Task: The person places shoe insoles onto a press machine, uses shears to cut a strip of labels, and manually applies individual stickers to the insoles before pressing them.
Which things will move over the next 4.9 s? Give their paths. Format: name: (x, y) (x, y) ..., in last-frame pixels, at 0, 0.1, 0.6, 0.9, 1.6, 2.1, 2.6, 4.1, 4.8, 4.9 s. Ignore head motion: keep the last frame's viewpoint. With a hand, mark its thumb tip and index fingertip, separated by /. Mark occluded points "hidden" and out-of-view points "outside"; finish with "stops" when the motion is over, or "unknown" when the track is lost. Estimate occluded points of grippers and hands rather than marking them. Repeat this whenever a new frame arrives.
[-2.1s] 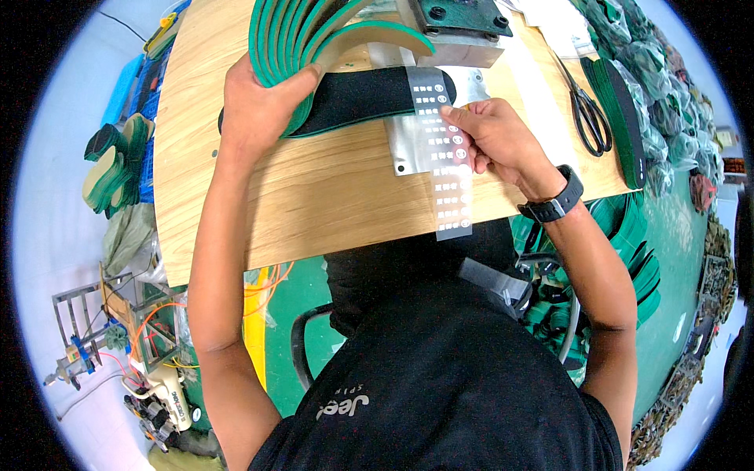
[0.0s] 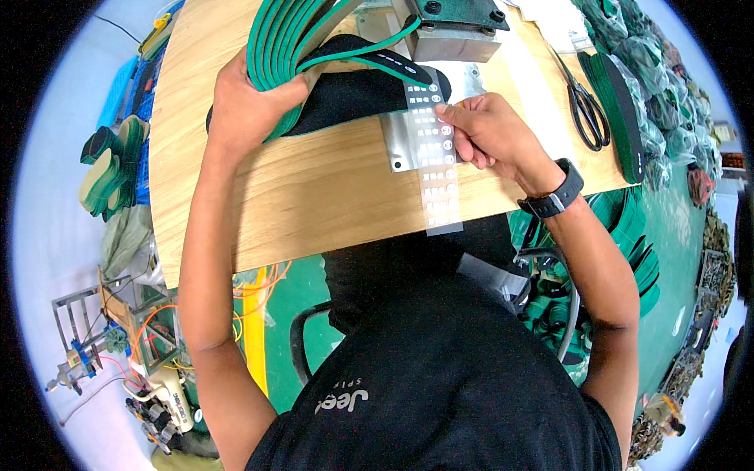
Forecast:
stack of green and black insoles: (286, 53) (290, 54) (302, 47) (312, 43) (330, 49) (329, 52) (341, 58) (267, 146) (166, 206) (209, 163)
stack of green and black insoles: (616, 114) (616, 114) (616, 114) (616, 114) (616, 114) (616, 114) (616, 114) (673, 123) (201, 214) (249, 217)
clear strip of labels: (435, 153) (435, 153) (434, 155) (436, 150) (436, 157) (440, 146) (439, 146) (523, 123) stops
left hand: (306, 78)/(290, 56) (306, 81)/(292, 58) (309, 86)/(298, 56) (310, 84)/(297, 46) (320, 92)/(315, 49) (323, 86)/(316, 45) (332, 91)/(322, 47) (237, 192)/(223, 141) (209, 240)/(181, 220) (142, 259)/(114, 227)
right hand: (438, 108)/(452, 137) (439, 108)/(451, 137) (438, 109)/(450, 141) (444, 111)/(455, 142) (446, 116)/(453, 142) (449, 113)/(460, 138) (449, 112)/(453, 136) (679, 132)/(674, 119) (287, 268)/(235, 116) (314, 214)/(252, 97)

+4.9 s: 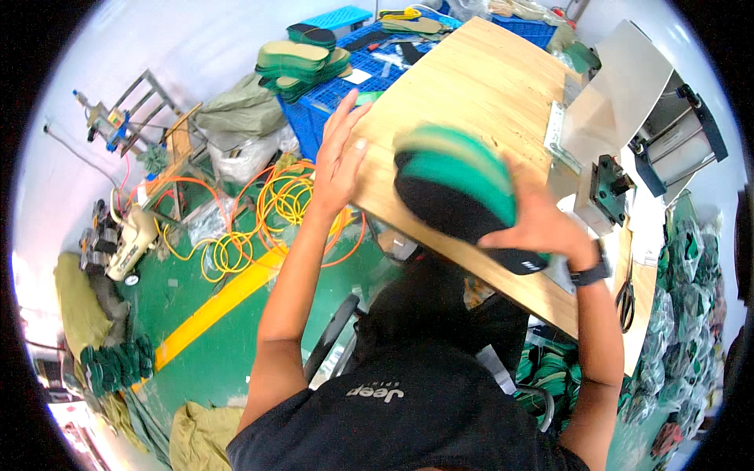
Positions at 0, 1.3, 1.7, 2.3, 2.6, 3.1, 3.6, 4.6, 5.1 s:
stack of green and black insoles: (462, 159) (439, 268) (513, 333) (574, 356) (622, 316) (617, 341) (640, 358) (707, 286) hidden
stack of green and black insoles: (459, 206) (425, 343) (479, 385) (538, 402) (599, 347) (616, 354) (639, 370) (705, 296) hidden
yellow rubber band: hidden (515, 253) (532, 302) (594, 290) (631, 301) (598, 398) (629, 369) hidden hidden
left hand: (363, 144)/(369, 107) (460, 197)/(477, 189) (527, 290)/(530, 296) (578, 254)/(567, 248) (630, 282)/(625, 286) (551, 434)/(562, 415) (597, 393)/(624, 304) (492, 311)/(488, 310) (490, 259)/(488, 255)
right hand: (490, 238)/(509, 158) (477, 378)/(491, 253) (532, 413)/(524, 315) (550, 406)/(616, 335) (585, 373)/(634, 335) (611, 362)/(633, 340) (644, 388)/(663, 367) (705, 328)/(726, 329) (549, 391)/(553, 388)

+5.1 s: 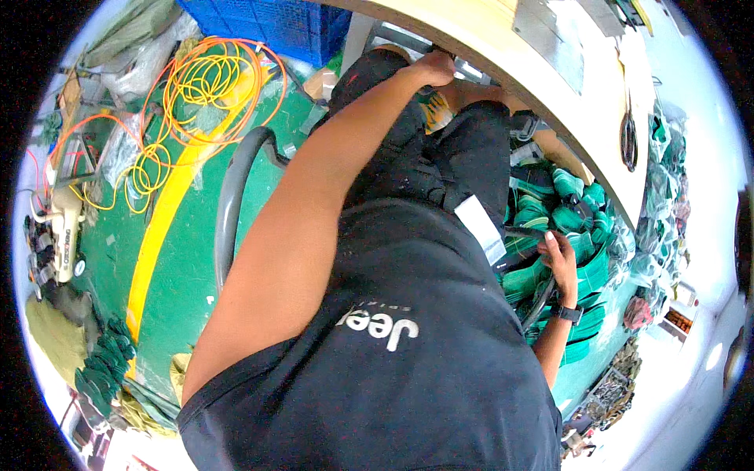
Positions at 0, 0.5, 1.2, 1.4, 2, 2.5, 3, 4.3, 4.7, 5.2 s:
left hand: (447, 74)/(443, 73) (478, 96)/(472, 97) (467, 123)/(457, 121) (478, 159)/(464, 155) unknown
right hand: (550, 235)/(550, 233) (544, 238)/(544, 240) (560, 227)/(581, 218) (613, 147)/(623, 122) (558, 95)/(566, 61) (390, 89)/(407, 9) (370, 62)/outside outside outside (560, 67)/(576, 24)

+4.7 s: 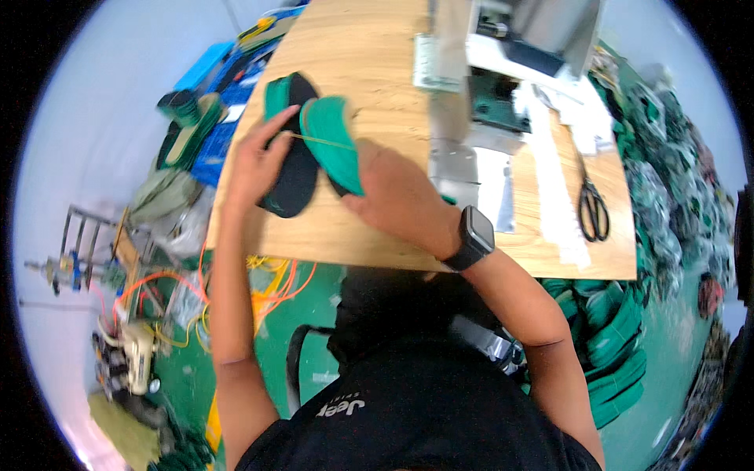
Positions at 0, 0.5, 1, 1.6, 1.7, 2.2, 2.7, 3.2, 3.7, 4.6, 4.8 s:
stack of green and black insoles: (333, 141) (432, 198) (432, 211) (427, 198) (430, 194) (433, 194) (423, 197) (425, 191) (420, 157) stops
rubber-banded stack of insoles: (289, 144) (276, 91) stops
clear strip of labels: (551, 206) (551, 206) (551, 206) (551, 206) (551, 206) (551, 206) (551, 206) (551, 206) (540, 206) (519, 207) (505, 231)
left hand: (289, 136)/(296, 108) (373, 233)/(410, 159) (386, 236)/(388, 169) (366, 188)/(360, 158) (354, 167)/(352, 149) (361, 206)/(360, 156) (349, 232)/(354, 162) (354, 216)/(348, 135) (343, 180)/(336, 111) (532, 214)/(527, 221) (515, 234)/(518, 234)
right hand: (350, 197)/(364, 165) (465, 244)/(467, 191) (482, 247)/(492, 195) (494, 206)/(501, 198) (503, 189)/(505, 181) (495, 240)/(521, 194) (493, 240)/(519, 196) (495, 230)/(515, 185) (500, 183)/(516, 156) (544, 252)/(550, 244) (592, 218)/(602, 208)

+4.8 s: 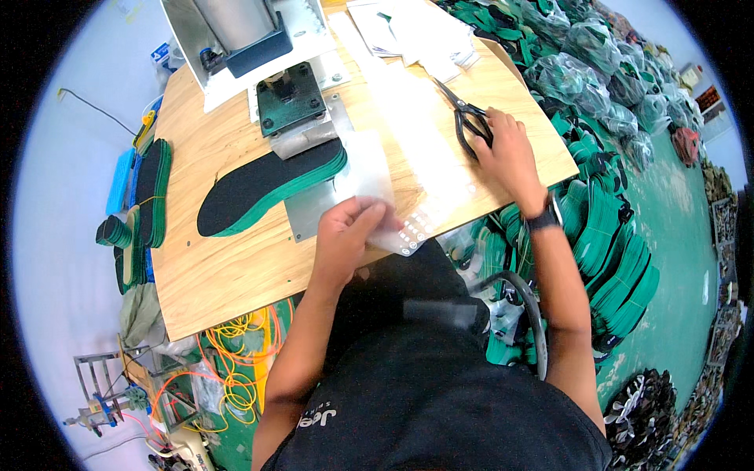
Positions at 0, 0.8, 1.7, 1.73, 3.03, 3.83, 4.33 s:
stack of green and black insoles: (271, 185) (271, 185) (271, 185) (271, 185) (271, 185) (276, 177) (287, 178)
clear strip of labels: (379, 206) (325, 242) (324, 251) (328, 251) (428, 282) (308, 235) (295, 195)
black shears: (468, 119) (435, 271) (449, 282) (448, 282) (486, 122) (485, 116) (485, 116)
left hand: (379, 207)/(388, 203) (333, 228)/(350, 226) (362, 242)/(372, 245) (365, 243)/(374, 246) (414, 271)/(424, 264) (264, 192)/(243, 158) (294, 183)/(278, 152)
right hand: (481, 137)/(488, 120) (427, 308)/(420, 252) (443, 329)/(429, 265) (443, 329)/(428, 265) (490, 135)/(496, 109) (357, 223)/(356, 239) (335, 167)/(334, 179)

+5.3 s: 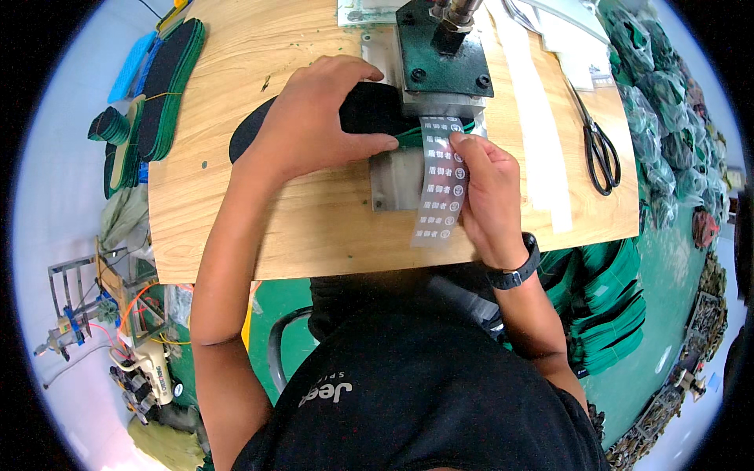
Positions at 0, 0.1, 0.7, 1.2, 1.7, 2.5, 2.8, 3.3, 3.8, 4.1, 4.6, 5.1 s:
clear strip of labels: (441, 179) (440, 174) (464, 187) (450, 176) (441, 177) (447, 169) (442, 169) (443, 171) (441, 162) (442, 159) (437, 164) (444, 158)
left hand: (381, 138)/(374, 80) (376, 138)/(373, 88) (325, 93)/(326, 95) (331, 87)/(329, 93) (383, 134)/(381, 51) (321, 88)/(333, 64) (321, 90)/(330, 71) (383, 140)/(378, 47) (377, 134)/(363, 78) (375, 133)/(364, 72) (374, 133)/(368, 56) (305, 77)/(314, 63)
right hand: (458, 136)/(445, 146) (459, 134)/(446, 147) (488, 154)/(474, 163) (462, 144)/(450, 159) (459, 137)/(446, 160) (461, 145)/(452, 167) (456, 145)/(447, 169) (474, 136)/(447, 165) (467, 134)/(445, 164) (456, 144)/(445, 170) stops

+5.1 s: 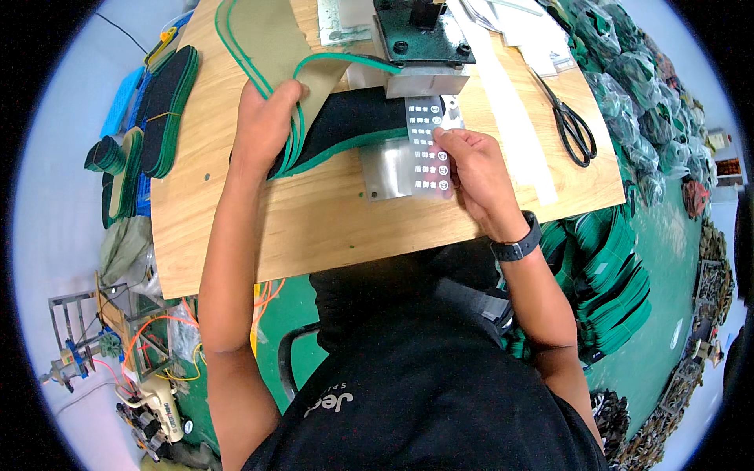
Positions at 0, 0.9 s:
left hand: (299, 85)/(305, 74) (368, 136)/(361, 60)

